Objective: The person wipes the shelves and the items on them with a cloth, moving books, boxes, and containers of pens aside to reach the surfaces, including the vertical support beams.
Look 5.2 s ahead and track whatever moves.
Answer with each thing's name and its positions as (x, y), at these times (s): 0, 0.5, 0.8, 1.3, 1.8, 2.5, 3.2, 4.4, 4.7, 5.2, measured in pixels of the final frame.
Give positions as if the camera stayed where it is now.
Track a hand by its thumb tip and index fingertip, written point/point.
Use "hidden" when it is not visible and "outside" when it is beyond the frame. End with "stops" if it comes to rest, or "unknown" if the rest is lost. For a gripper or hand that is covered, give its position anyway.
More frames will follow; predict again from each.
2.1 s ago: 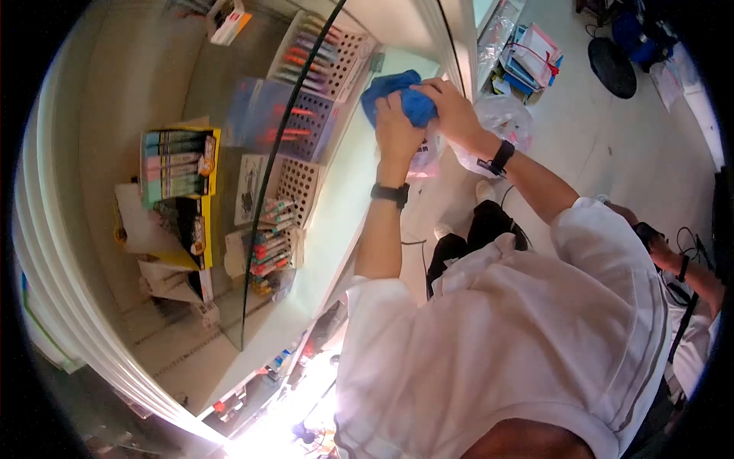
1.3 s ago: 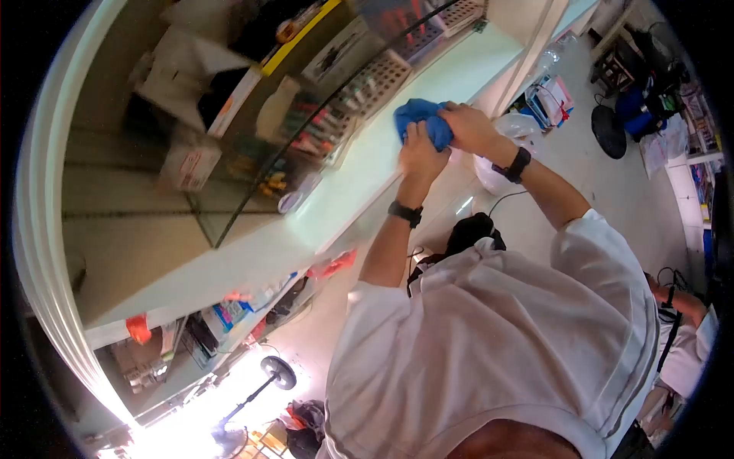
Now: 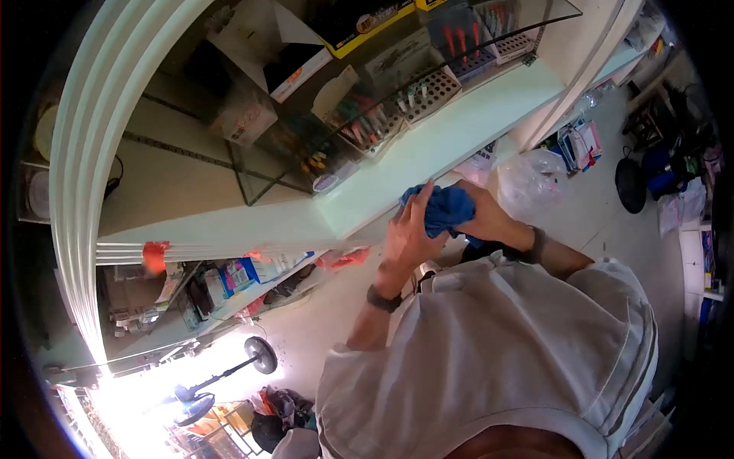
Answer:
blue cleaning cloth: (440, 210) (392, 363) (321, 400) (339, 410) (368, 78) (516, 24) (488, 27) hidden hidden (36, 153)
left hand: (443, 227)/(432, 181) (381, 363)/(445, 397) (369, 378)/(424, 426) (342, 380)/(332, 438) (382, 109)/(344, 42) (527, 57)/(509, 19) (502, 60)/(480, 16) unknown
right hand: (447, 226)/(443, 192) (392, 317)/(378, 280) (331, 385)/(325, 372) (367, 409)/(325, 379) (391, 91)/(374, 38) (538, 41)/(533, 12) (513, 46)/(511, 23) unknown

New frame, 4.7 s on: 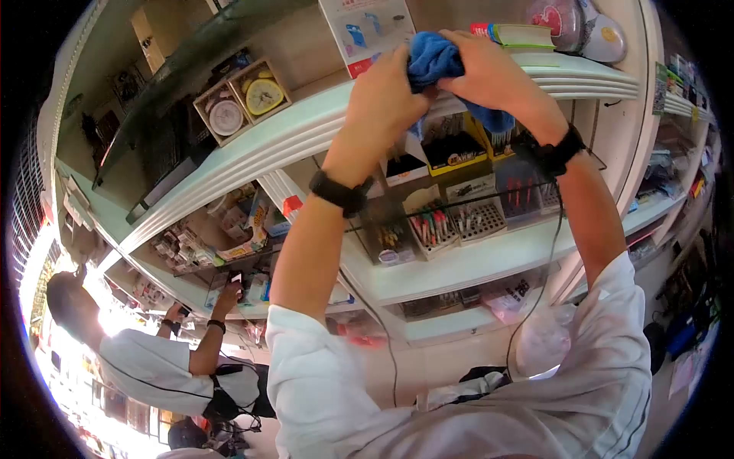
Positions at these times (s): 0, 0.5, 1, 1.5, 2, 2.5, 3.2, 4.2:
blue cleaning cloth: (442, 69) (303, 108) (323, 88) (306, 93) (285, 93) (344, 69) (363, 93) (419, 53)
left hand: (432, 87)/(415, 51) (297, 122)/(278, 96) (317, 99)/(301, 77) (306, 106)/(282, 89) (295, 106)/(271, 108) (377, 82)/(362, 78) (368, 90)/(347, 82) (420, 66)/(400, 51)
right hand: (436, 73)/(433, 38) (305, 114)/(318, 95) (332, 94)/(343, 81) (313, 95)/(320, 87) (294, 91)/(300, 88) (368, 73)/(368, 71) (376, 64)/(381, 61) (437, 58)/(436, 58)

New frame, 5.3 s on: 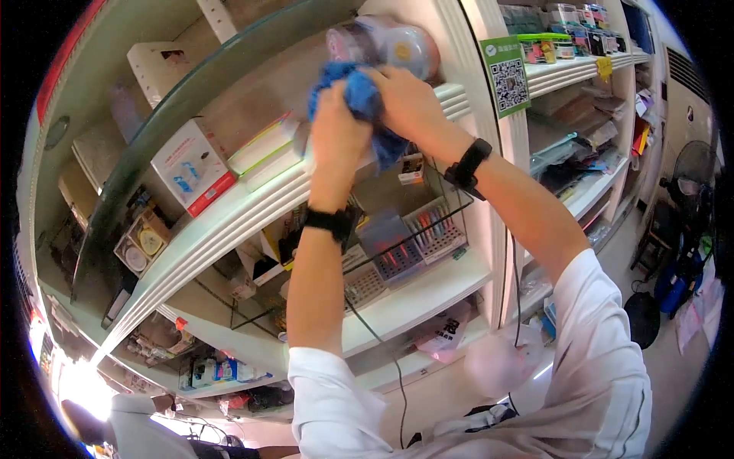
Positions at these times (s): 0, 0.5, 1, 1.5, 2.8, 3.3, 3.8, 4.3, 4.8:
blue cleaning cloth: (357, 101) (385, 105) (361, 116) (372, 118) (250, 319) (244, 361) (277, 354) (294, 291) (428, 215)
left hand: (357, 114)/(345, 80) (375, 107)/(360, 89) (349, 115)/(332, 101) (359, 130)/(343, 107) (256, 330)/(237, 313) (262, 390)/(242, 363) (273, 406)/(259, 386) (309, 304)/(278, 270) (424, 224)/(416, 200)
right hand: (378, 97)/(365, 73) (395, 100)/(398, 93) (371, 107)/(372, 100) (382, 114)/(378, 97) (262, 328)/(252, 309) (238, 350)/(228, 334) (255, 370)/(242, 349) (305, 297)/(293, 269) (436, 223)/(441, 214)

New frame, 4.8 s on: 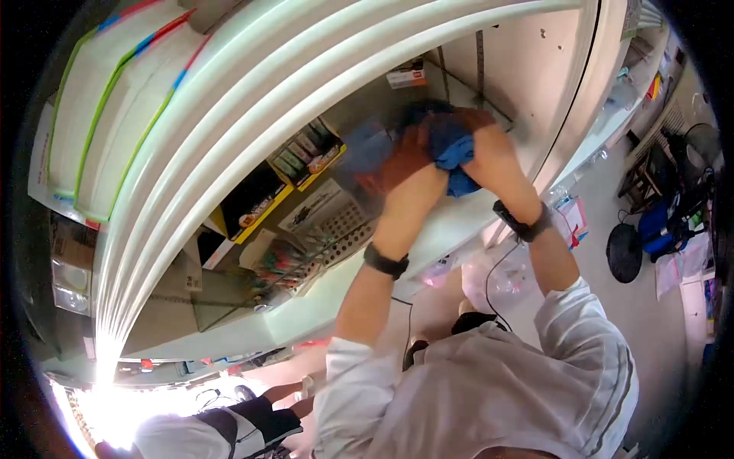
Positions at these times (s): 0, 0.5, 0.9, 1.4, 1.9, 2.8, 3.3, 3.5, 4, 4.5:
blue cleaning cloth: (447, 143) (398, 203) (439, 231) (444, 239) (380, 270) (318, 322) (309, 346) (327, 327) (422, 277) (606, 153)
left hand: (443, 161)/(428, 120) (395, 228)/(383, 192) (440, 255)/(436, 222) (450, 263)/(444, 232) (392, 287)/(374, 259) (330, 336)/(314, 317) (323, 357)/(305, 342) (336, 338)/(330, 323) (423, 291)/(425, 268) (595, 169)/(610, 149)
right hand: (458, 156)/(464, 141) (418, 210)/(400, 184) (457, 246)/(445, 220) (463, 255)/(456, 230) (401, 278)/(386, 256) (338, 329)/(320, 315) (330, 351)/(309, 340) (344, 333)/(331, 323) (442, 286)/(435, 271) (607, 180)/(633, 155)

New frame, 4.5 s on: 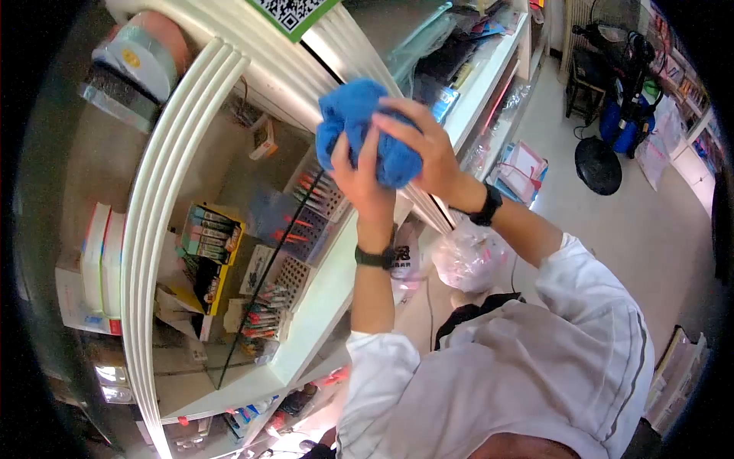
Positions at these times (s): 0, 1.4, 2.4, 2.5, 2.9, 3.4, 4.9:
blue cleaning cloth: (368, 133) (432, 175) (465, 117) (454, 131) (451, 139) (486, 86) (471, 83)
left hand: (388, 146)/(373, 125) (442, 184)/(433, 175) (480, 126)/(465, 112) (469, 139)/(453, 128) (465, 151)/(448, 139) (502, 93)/(484, 77) (491, 99)/(467, 78)
right hand: (385, 154)/(377, 118) (450, 180)/(437, 159) (479, 119)/(471, 109) (470, 131)/(463, 123) (467, 139)/(460, 132) (499, 83)/(492, 77) (483, 84)/(466, 75)

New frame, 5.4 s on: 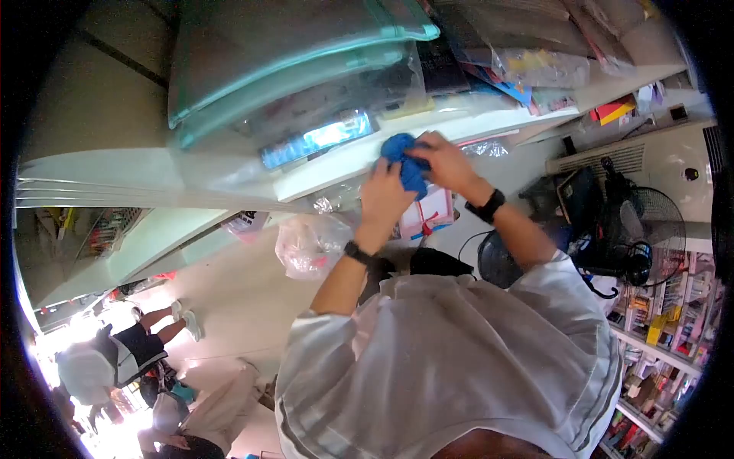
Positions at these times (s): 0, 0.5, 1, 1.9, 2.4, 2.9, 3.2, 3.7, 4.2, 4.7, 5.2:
blue cleaning cloth: (406, 162) (428, 133) (311, 187) (233, 193) (256, 168) (272, 173) (331, 181) (470, 143) (547, 130) (591, 150) (621, 103)
left hand: (411, 189)/(400, 163) (429, 156)/(419, 136) (319, 206)/(302, 194) (254, 216)/(240, 196) (269, 206)/(264, 195) (279, 202)/(281, 187) (335, 211)/(336, 197) (461, 170)/(469, 137) (539, 148)/(548, 123) (582, 163)/(591, 148) (611, 114)/(621, 104)
right hand: (424, 171)/(408, 151) (446, 139)/(434, 121) (332, 193)/(313, 176) (250, 191)/(243, 153) (259, 198)/(259, 157) (284, 184)/(280, 168) (342, 199)/(331, 185) (479, 156)/(475, 138) (553, 137)/(554, 126) (595, 161)/(598, 147) (624, 114)/(634, 105)

